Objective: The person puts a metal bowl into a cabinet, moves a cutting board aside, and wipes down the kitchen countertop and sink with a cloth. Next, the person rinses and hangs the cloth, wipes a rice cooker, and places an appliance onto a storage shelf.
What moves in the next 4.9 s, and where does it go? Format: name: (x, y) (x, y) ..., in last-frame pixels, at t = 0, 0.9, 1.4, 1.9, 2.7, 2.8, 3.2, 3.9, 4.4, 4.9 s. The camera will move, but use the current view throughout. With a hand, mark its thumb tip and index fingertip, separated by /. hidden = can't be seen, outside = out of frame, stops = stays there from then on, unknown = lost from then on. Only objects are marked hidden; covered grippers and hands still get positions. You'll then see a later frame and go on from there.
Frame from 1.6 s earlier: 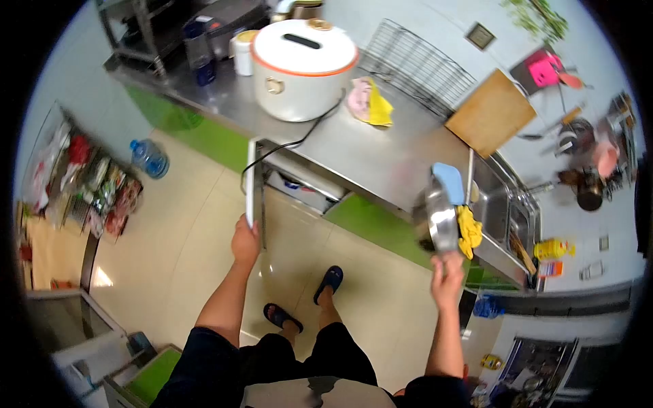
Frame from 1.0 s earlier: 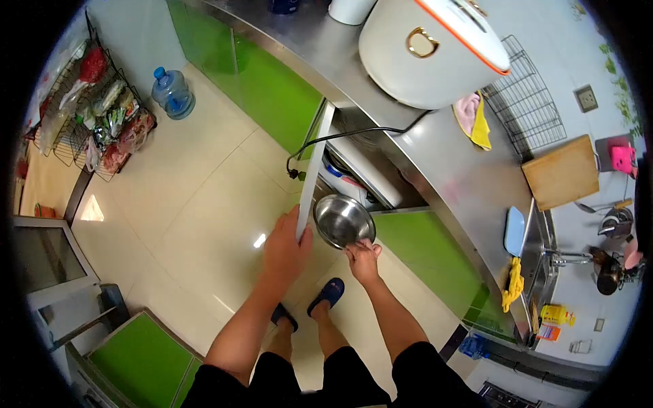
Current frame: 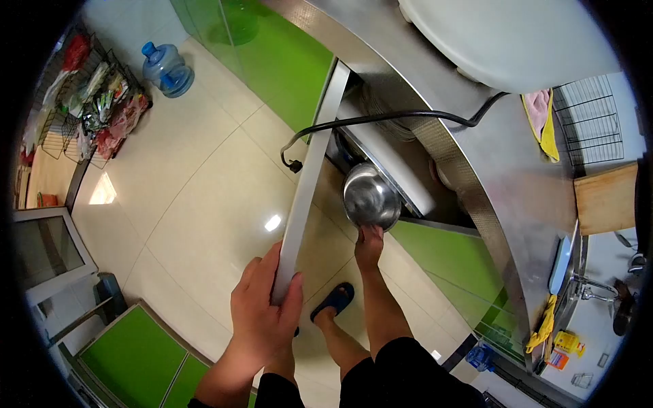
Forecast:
stainless steel bowl: (371, 198) (354, 219) (404, 139) hidden hidden hidden hidden hidden hidden hidden
green cabinet door with silver edge: (309, 184) (308, 186) (310, 186) (317, 184) (343, 211) (353, 218) (358, 223) (344, 211) (310, 191) (307, 187)
light blue square plate: (560, 264) (560, 264) (560, 264) (560, 264) (560, 264) (557, 265) (568, 267) (562, 291) (394, 282) (406, 189)
left hand: (291, 279)/(281, 245) (294, 280)/(280, 244) (295, 279)/(283, 246) (294, 275)/(285, 246) (302, 270)/(289, 244) (306, 274)/(292, 247) (304, 271)/(293, 243) (300, 266)/(287, 242) (297, 276)/(284, 246) (297, 275)/(284, 247)
right hand: (361, 230)/(360, 221) (357, 259)/(353, 252) (411, 178)/(411, 164) (396, 141)/(406, 140) (552, 303)/(565, 291) (557, 298)/(567, 289) (578, 299)/(577, 298) (567, 340)/(566, 338) (412, 340)/(417, 335) (390, 214)/(394, 216)

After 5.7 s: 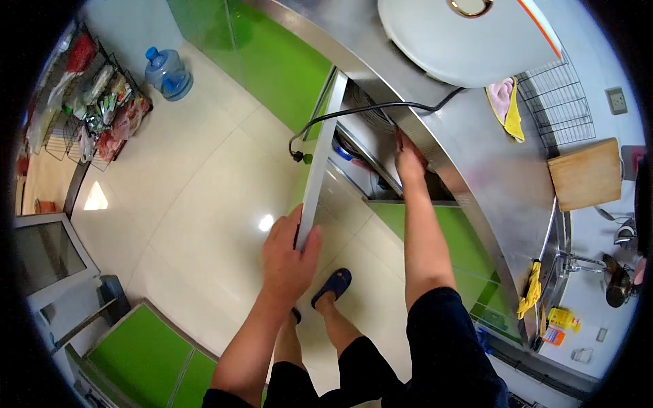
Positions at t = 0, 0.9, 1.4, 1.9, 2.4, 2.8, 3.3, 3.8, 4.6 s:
green cabinet door with silver edge: (319, 163) (373, 181) (414, 195) (446, 203) hidden hidden hidden hidden hidden
yellow cloth with black trim: (531, 290) (531, 290) (530, 281) (503, 238) (518, 192) stops
black wire rack: (557, 102) (557, 102) (557, 102) (557, 102) (557, 102) (557, 102) (557, 102) (557, 102) (544, 84)
left hand: (314, 230)/(303, 209) (361, 227)/(344, 208) (417, 217)/(402, 204) (442, 216)/(434, 207) (512, 190)/(510, 184) (518, 178)/(512, 171) unknown
right hand: (395, 135)/(398, 125) (463, 314)/(466, 302) (538, 297)/(550, 287) (519, 250)/(530, 234) (537, 189)/(540, 180) (525, 103)/(526, 92) (511, 81)/(516, 76) (532, 124)/(536, 102) (591, 113)/(592, 110)

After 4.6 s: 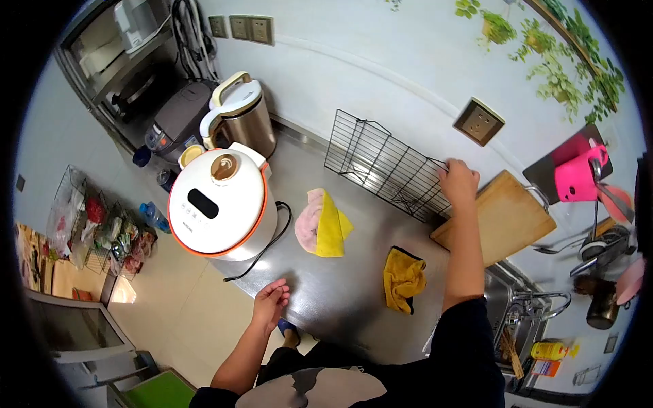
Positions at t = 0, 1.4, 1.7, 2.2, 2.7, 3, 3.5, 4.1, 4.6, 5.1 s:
yellow cloth with black trim: (403, 279) (403, 279) (403, 279) (403, 279) (377, 251) (356, 224) (358, 226) (335, 174) (404, 269) (416, 270)
black wire rack: (388, 166) (324, 135) (306, 124) (308, 126) (308, 126) (308, 126) (311, 126) (295, 128) (308, 124) (311, 127)
left hand: (281, 288)/(284, 281) (254, 307)/(256, 299) (246, 312)/(248, 306) (259, 302)/(262, 295) (318, 237)/(322, 232) (337, 189)/(335, 180) (348, 178)/(335, 175) (331, 179)/(322, 183) (344, 174)/(336, 176) (343, 251)/(342, 239)
right hand: (443, 169)/(448, 162) (358, 129)/(367, 132) (333, 110)/(342, 113) (398, 203)/(400, 197) (369, 257)/(374, 244) (349, 229)/(350, 215) (356, 230)/(358, 219) (330, 179)/(326, 169) (408, 261)/(411, 250) (422, 261)/(426, 253)

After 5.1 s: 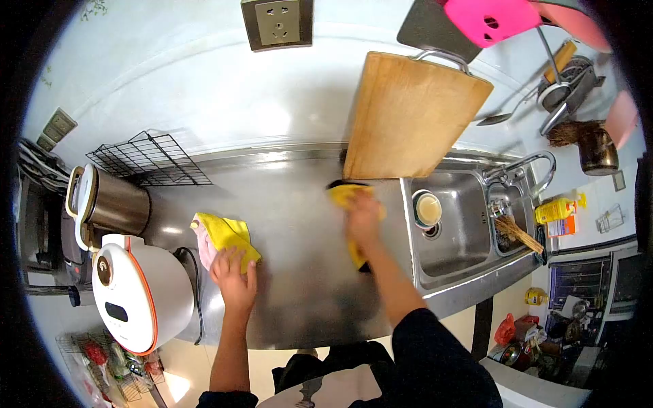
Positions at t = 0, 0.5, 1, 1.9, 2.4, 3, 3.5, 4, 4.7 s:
yellow cloth with black trim: (356, 216) (389, 223) (412, 256) (341, 317) (474, 287) (518, 261) (350, 315) (469, 255) (362, 280)
left hand: (249, 264)/(240, 252) (273, 324)/(269, 313) (273, 347)/(273, 339) (272, 356)/(273, 350) (324, 352)/(323, 350) (426, 344)/(429, 340) (390, 384)/(393, 381) (327, 401)/(328, 398) (367, 301)/(364, 291)
right hand: (351, 209)/(351, 198) (384, 229)/(383, 215) (409, 244)/(418, 233) (335, 339)/(334, 327) (469, 295)/(474, 286) (513, 267)/(519, 260) (365, 335)/(362, 322) (487, 248)/(484, 240) (418, 228)/(416, 210)

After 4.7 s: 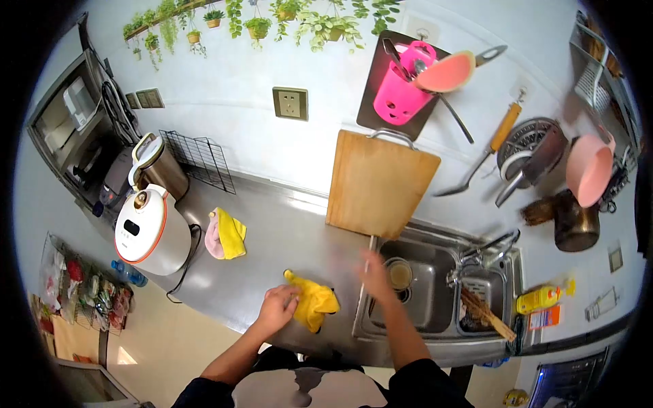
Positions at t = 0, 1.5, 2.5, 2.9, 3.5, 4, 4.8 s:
yellow cloth with black trim: (312, 302) (312, 302) (308, 300) (342, 199) (346, 153) (337, 155) (366, 213)
wooden cutting board: (381, 185) (274, 162) stops
left hand: (297, 298)/(298, 290) (231, 154)/(233, 156) (263, 165)/(246, 141) (267, 273)/(261, 251) (268, 281)/(265, 265) (267, 280)/(265, 265) unknown
right hand: (359, 265)/(362, 251) (302, 175)/(310, 165) (295, 299)/(298, 284) (342, 196)/(349, 184) (340, 141)/(339, 134) (329, 145)/(329, 137) (369, 205)/(372, 198)

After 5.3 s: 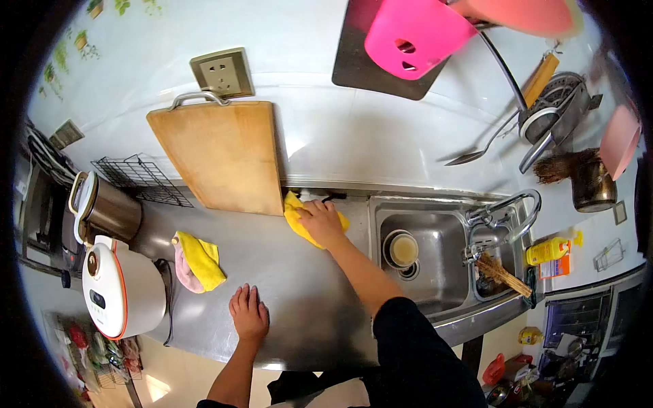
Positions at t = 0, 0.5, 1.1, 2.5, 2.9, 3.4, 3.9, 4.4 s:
yellow cloth with black trim: (311, 218) (356, 218) (356, 232) (331, 213) (354, 291) (456, 331) (419, 276) (461, 207)
left hand: (260, 306)/(254, 289) (261, 306)/(254, 289) (260, 306)/(253, 290) (260, 305)/(254, 289) (260, 305)/(253, 290) (262, 304)/(253, 289) (330, 317)/(323, 300) (331, 316)/(322, 299)
right hand: (304, 220)/(305, 209) (353, 222)/(366, 209) (356, 228)/(361, 214) (334, 213)/(321, 207) (349, 304)/(342, 294) (455, 340)/(455, 331) (426, 262)/(421, 256) (448, 203)/(466, 202)

